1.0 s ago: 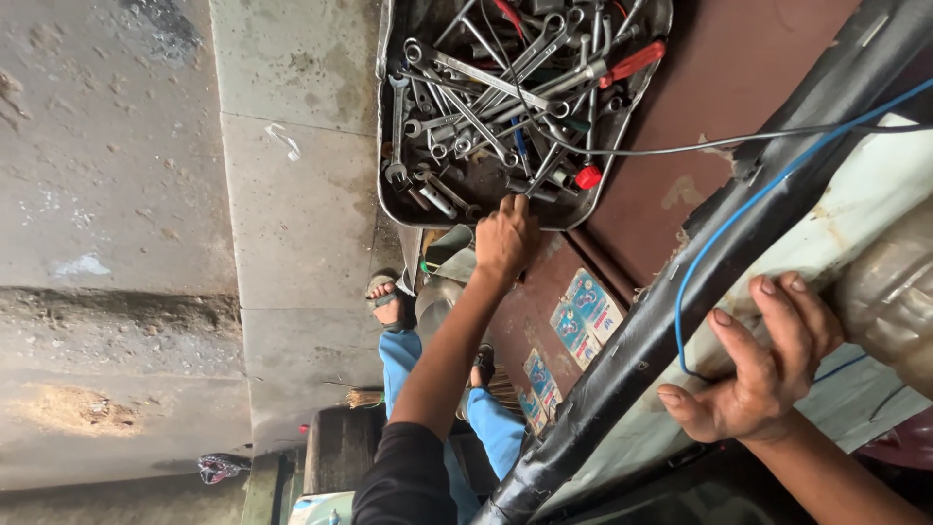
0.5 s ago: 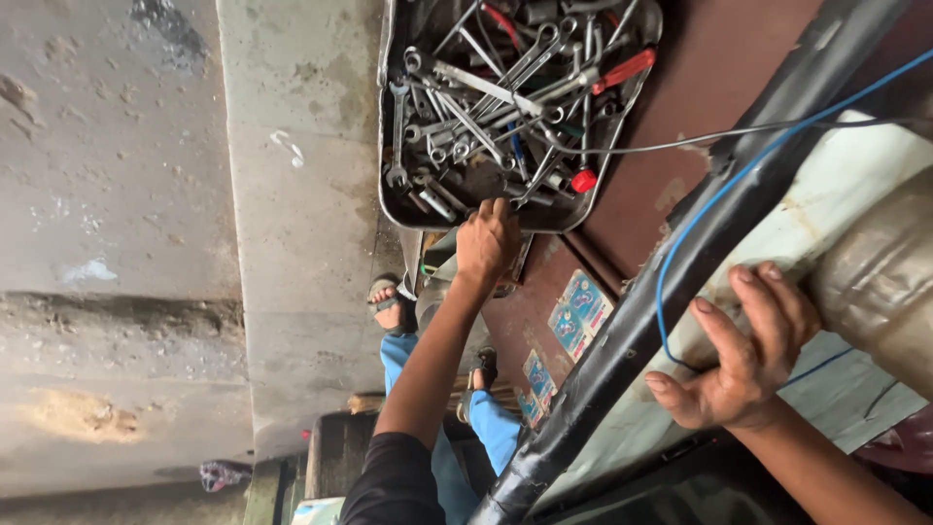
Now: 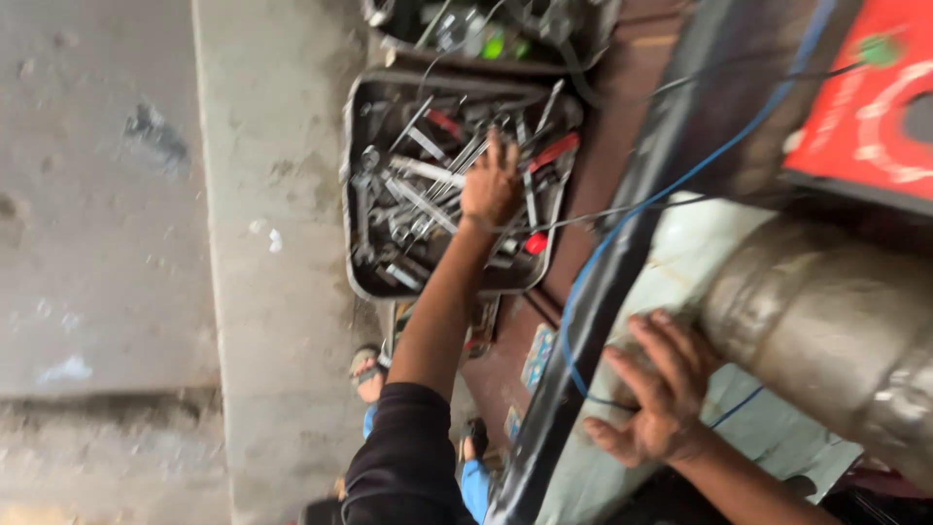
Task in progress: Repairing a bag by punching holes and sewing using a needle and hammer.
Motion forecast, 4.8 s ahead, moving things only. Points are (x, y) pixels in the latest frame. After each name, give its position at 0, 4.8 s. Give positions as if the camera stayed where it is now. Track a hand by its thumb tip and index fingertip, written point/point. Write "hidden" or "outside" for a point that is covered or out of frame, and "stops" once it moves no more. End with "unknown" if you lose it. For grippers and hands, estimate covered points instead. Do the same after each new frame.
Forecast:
right hand: (594, 421)/(616, 345) (913, 187)/(908, 182)

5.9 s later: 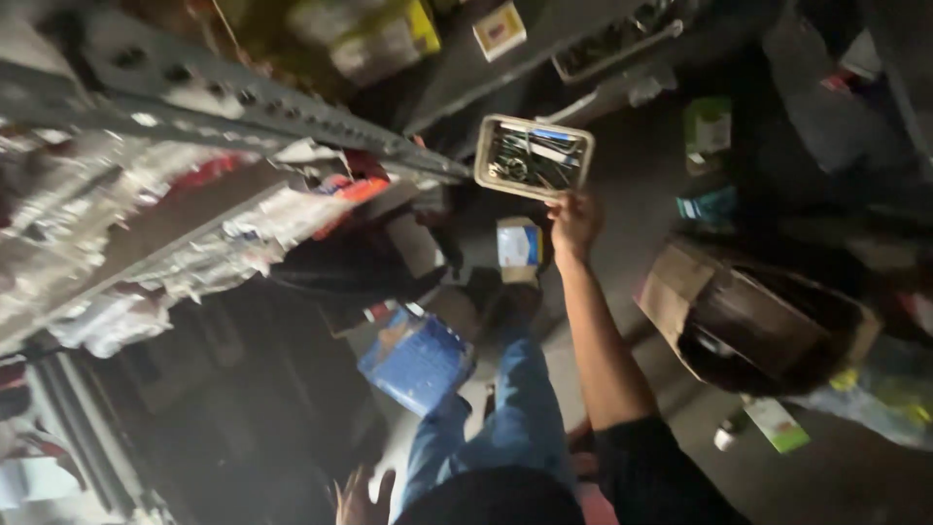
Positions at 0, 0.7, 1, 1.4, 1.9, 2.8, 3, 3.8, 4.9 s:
small white plastic tool basket: (534, 157) (575, 476) (501, 384) (518, 227) (374, 412) hidden hidden hidden hidden
thin metal punch: hidden hidden hidden (450, 494) outside outside outside outside outside
left hand: (391, 468)/(371, 458) (553, 371)/(554, 361) (479, 412)/(476, 394) (416, 488)/(415, 485) outside outside outside outside outside
right hand: (565, 190)/(560, 193) (584, 370)/(574, 352) (554, 338)/(550, 346) (555, 220)/(547, 228) outside outside outside outside outside

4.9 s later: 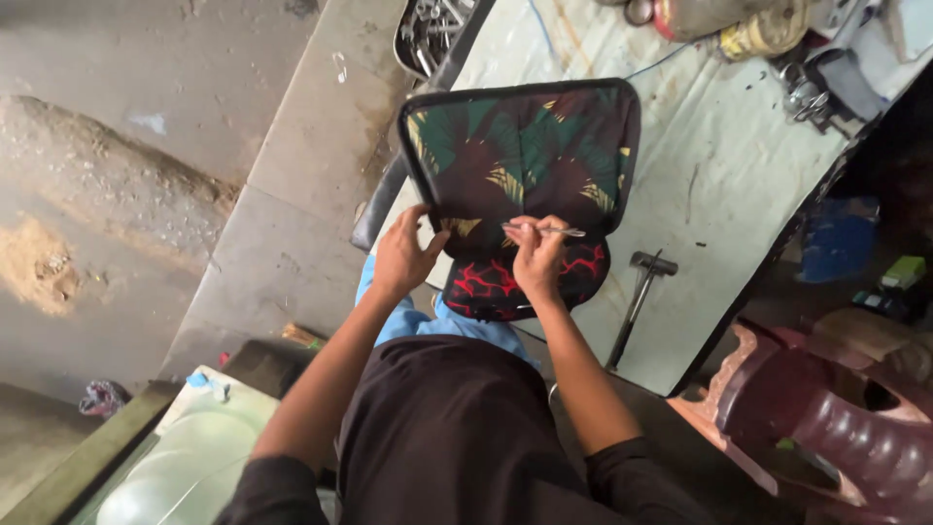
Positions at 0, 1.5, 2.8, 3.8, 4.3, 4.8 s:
thin metal punch: (544, 229) (523, 261) (530, 262) (520, 260) (517, 266) (514, 253)
red and black bag with camouflage flap: (520, 193) (595, 249) (554, 218) (555, 205) (558, 224) (559, 212)
metal hammer: (641, 295) (641, 295) (647, 332) (647, 425) (557, 321) (576, 292)
left hand: (446, 234)/(427, 206) (553, 245)/(526, 270) (555, 246)/(533, 267) (544, 256)/(530, 266) (547, 253)/(528, 269) (539, 264)/(535, 264)
right hand: (526, 223)/(536, 221) (622, 305)/(645, 307) (648, 346)/(635, 371) (615, 381)/(605, 352) (563, 344)/(565, 356) (583, 334)/(575, 342)

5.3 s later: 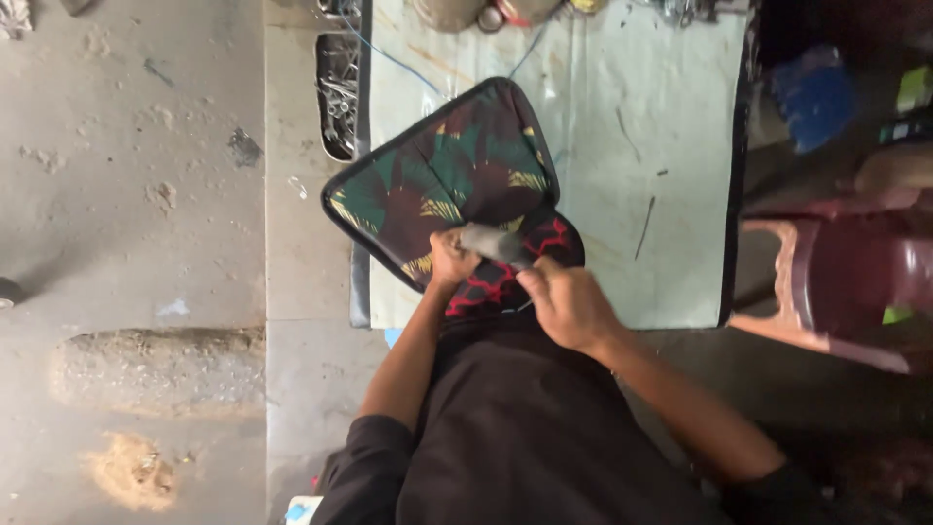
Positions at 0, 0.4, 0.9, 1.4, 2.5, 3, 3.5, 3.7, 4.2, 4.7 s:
red and black bag with camouflage flap: (456, 197) (456, 192) (453, 178) (456, 195) (457, 181) (457, 185) (456, 191) (456, 184) stops
metal hammer: (507, 254) (499, 261) (530, 240) (614, 279) (526, 266) (598, 298) (500, 271) (558, 267) (524, 278) (485, 265)
right hand: (528, 273)/(535, 279) (521, 278)/(533, 282) (543, 278)/(559, 270) (568, 281)/(567, 266) (523, 295)/(538, 285) (555, 293)/(560, 278) (523, 292)/(540, 291) (540, 285)/(552, 281) (530, 283)/(535, 280) (503, 281)/(527, 286)

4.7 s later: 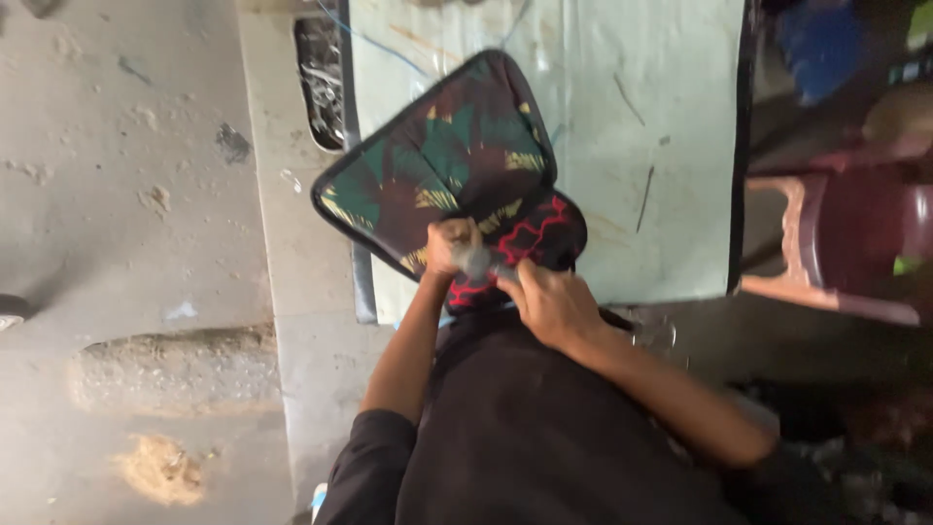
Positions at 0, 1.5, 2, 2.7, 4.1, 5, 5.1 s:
thin metal punch: (458, 242) hidden (471, 236) (504, 211) (532, 207) (478, 200) (471, 215)
red and black bag with camouflage flap: (452, 176) (456, 187) (467, 184) (510, 152) (520, 154) (498, 161) (496, 153)
metal hammer: (488, 267) (497, 253) (580, 220) (646, 187) stops
left hand: (474, 221)/(461, 244) (482, 244)/(476, 226) (484, 223)/(474, 226) (480, 202)/(488, 136) (502, 233)/(497, 138) (468, 211)/(475, 136) (463, 198)/(475, 131)
right hand: (506, 279)/(530, 283) (511, 269)/(530, 269) (578, 236)/(594, 247) (487, 206)/(497, 223) (517, 186)/(528, 209) (453, 176)/(454, 193) (444, 202)/(451, 216)

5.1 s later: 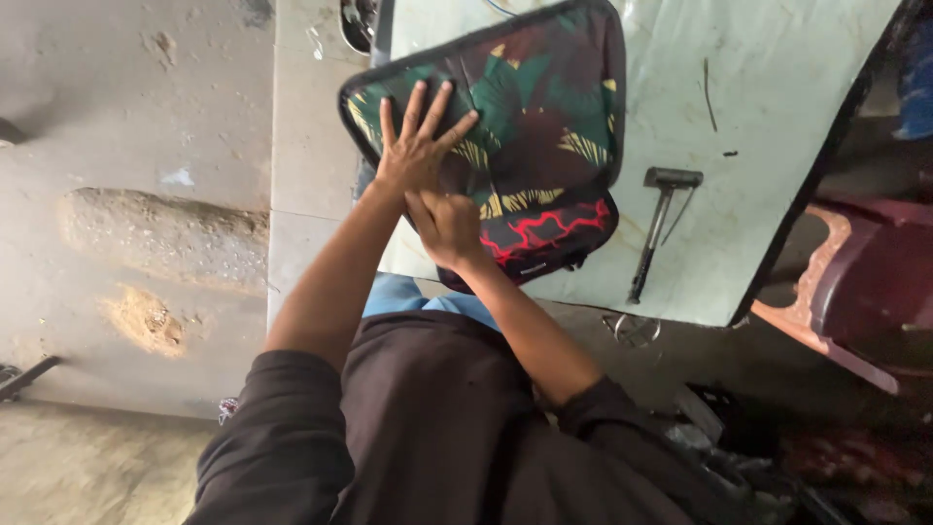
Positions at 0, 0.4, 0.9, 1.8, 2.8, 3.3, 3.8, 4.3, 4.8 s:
thin metal punch: (443, 219) (474, 187) (498, 190) (500, 185) (507, 188) (476, 187) (493, 170) (506, 169) (509, 171)
red and black bag with camouflage flap: (497, 143) (493, 149) (506, 144) (508, 135) (518, 124) (518, 126) (510, 141) stops
left hand: (449, 182)/(476, 113) (458, 209)/(476, 112) (463, 217)/(498, 108) (465, 209)/(494, 100) (467, 213)/(505, 102) (462, 199)/(497, 102) (465, 221)/(497, 110) stops
right hand: (414, 198)/(421, 213) (470, 143)/(463, 167) (507, 144)/(504, 183) (493, 158)/(493, 190) (498, 177)/(496, 197) (476, 174)/(474, 193) (491, 140)/(486, 170) (503, 136)/(498, 172) (514, 131)/(507, 167)

